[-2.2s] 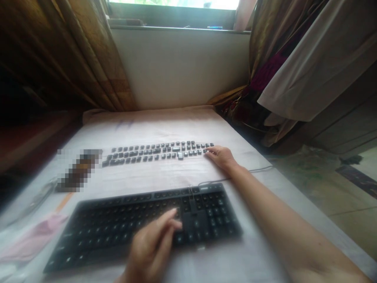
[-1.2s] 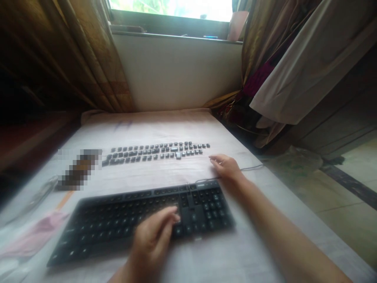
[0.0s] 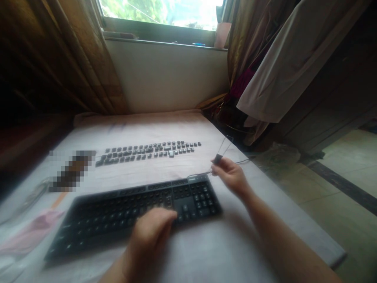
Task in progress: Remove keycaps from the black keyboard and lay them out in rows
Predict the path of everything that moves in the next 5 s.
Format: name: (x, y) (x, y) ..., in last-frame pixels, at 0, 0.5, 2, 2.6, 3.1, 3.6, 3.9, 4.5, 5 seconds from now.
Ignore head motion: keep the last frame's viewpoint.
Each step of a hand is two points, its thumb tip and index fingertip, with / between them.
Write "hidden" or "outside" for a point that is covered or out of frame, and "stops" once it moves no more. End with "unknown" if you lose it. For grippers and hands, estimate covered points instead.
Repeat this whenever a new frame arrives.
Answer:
wire keycap puller: (217, 160) (216, 172) (218, 171) (199, 204) (191, 200) (188, 197) stops
small black keycap: (205, 185) (205, 185) (203, 183) (179, 207) (175, 205) (173, 206) (175, 209) (207, 161) (198, 148)
left hand: (167, 220)/(175, 216) (179, 224)/(186, 212) (179, 221)/(187, 208) (179, 214)/(180, 210) (175, 208)/(175, 205) (175, 207)/(171, 206) (176, 212)/(174, 211) (169, 217)/(175, 212) (167, 220)/(174, 212)
right hand: (210, 166)/(208, 164) (209, 180)/(209, 177) (209, 177)/(209, 178) (186, 205)/(181, 206) (191, 191)/(182, 189) (191, 193)/(182, 192) (178, 213)/(172, 205) (206, 165)/(204, 162) (197, 151)/(196, 149)

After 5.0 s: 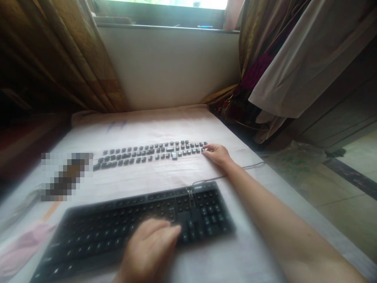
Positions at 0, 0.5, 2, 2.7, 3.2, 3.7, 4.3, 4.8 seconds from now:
wire keycap puller: (194, 214) (194, 214) (193, 212) (195, 219) (245, 181) (238, 188) (228, 192) (234, 191)
left hand: (169, 241)/(177, 232) (170, 239)/(178, 231) (172, 241)/(181, 240) (181, 254)/(188, 249) (179, 252)/(189, 238) (180, 243)/(188, 232) (179, 243)/(189, 232) (179, 241)/(190, 227)
right hand: (204, 153)/(202, 149) (204, 153)/(202, 148) (197, 200)/(192, 203) (199, 204)/(196, 209) (228, 182)/(229, 183) (227, 194)/(225, 192) (222, 195)/(220, 199) (225, 194)/(223, 197)

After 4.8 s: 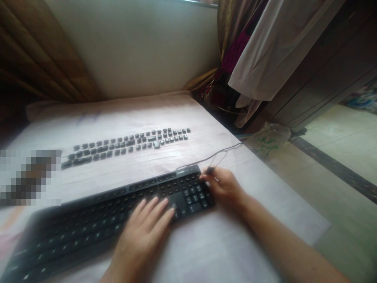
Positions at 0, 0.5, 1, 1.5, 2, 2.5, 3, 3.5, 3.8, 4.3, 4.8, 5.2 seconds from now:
wire keycap puller: (210, 171) (211, 170) (213, 168) (221, 159) (215, 167) (214, 167) (214, 167) (214, 167) (214, 167) (214, 167) (214, 167) (219, 173)
long black keycap: (202, 182) (202, 182) (202, 182) (202, 182) (201, 181) (201, 181) (209, 169) (207, 169) (197, 141) (190, 136) stops
right hand: (205, 175)/(203, 178) (206, 174)/(204, 177) (206, 170)/(205, 175) (213, 161)/(211, 166) (217, 170)/(214, 162) (198, 180)/(204, 184) (212, 170)/(210, 165) (211, 172)/(208, 168) (200, 144)/(199, 142) (189, 137)/(191, 138) (203, 137)/(202, 141) (212, 165)/(218, 165)

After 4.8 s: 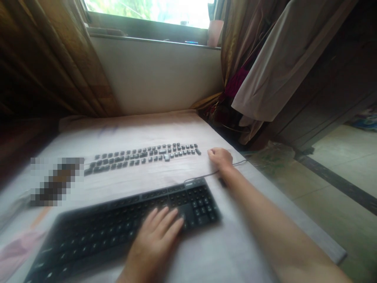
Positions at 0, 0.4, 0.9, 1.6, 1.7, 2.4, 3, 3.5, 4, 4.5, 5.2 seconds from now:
black keyboard: (133, 228) (133, 228) (133, 228) (162, 216) (167, 222) (181, 215) stops
wire keycap puller: (223, 182) (226, 187) (231, 194) (234, 205) (234, 203) (99, 224) (77, 222) (65, 235) (54, 234) (49, 240) (56, 239)
wide black keycap: hidden hidden (29, 270) (69, 251) (61, 273) (103, 245) (108, 243) stops
left hand: (173, 233)/(182, 220) (173, 233)/(182, 221) (136, 250)/(144, 230) (57, 252)/(70, 229) (66, 248)/(81, 225) (107, 209)/(116, 205) (108, 211)/(115, 210) stops
right hand: (210, 152)/(209, 156) (218, 179)/(224, 180) (222, 185)/(228, 190) (223, 179)/(228, 180) (218, 180)/(222, 178) (128, 215)/(143, 202) (128, 231)/(130, 220) (117, 240)/(112, 235) (110, 236)/(106, 237) (110, 237)/(103, 242) (116, 237)/(109, 239)

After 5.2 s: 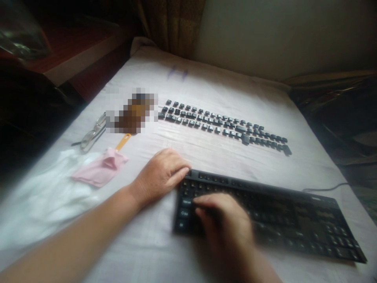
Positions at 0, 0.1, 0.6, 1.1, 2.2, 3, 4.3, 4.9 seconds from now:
wire keycap puller: (213, 214) (214, 213) (227, 212) (230, 207) (233, 213) (230, 199) hidden hidden
wide black keycap: (187, 203) (187, 203) (192, 203) (198, 194) (204, 194) (191, 179) (158, 123) (157, 121)
left hand: (187, 170)/(190, 171) (187, 170)/(190, 171) (187, 170)/(190, 171) (189, 177)/(190, 172) (195, 194)/(200, 189) (190, 182)/(193, 175) (152, 123)/(153, 122) (156, 124)/(155, 123)
right hand: (204, 206)/(200, 206) (205, 206)/(200, 204) (213, 206)/(215, 203) (218, 201)/(218, 198) (224, 205)/(222, 202) (241, 194)/(224, 191) (236, 197)/(221, 194) (235, 197)/(221, 194)

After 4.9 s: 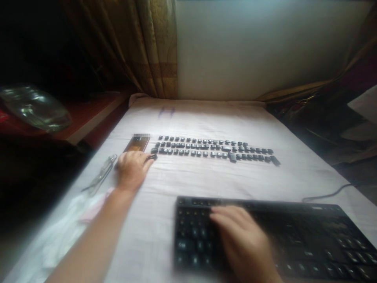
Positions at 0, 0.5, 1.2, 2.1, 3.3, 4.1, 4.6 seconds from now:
wire keycap puller: hidden hidden hidden (224, 227) (225, 211) (205, 240) (214, 246)
left hand: (152, 159)/(151, 158) (153, 160)/(153, 158) (147, 161)/(149, 156) (149, 162)/(150, 156) (174, 172)/(166, 183) (176, 174)/(167, 184) (190, 191)/(184, 195)
right hand: (226, 221)/(212, 219) (226, 220)/(212, 219) (227, 221)/(213, 219) (233, 213)/(221, 210) (211, 219)/(212, 216) (202, 235)/(192, 240) (207, 241)/(198, 242)

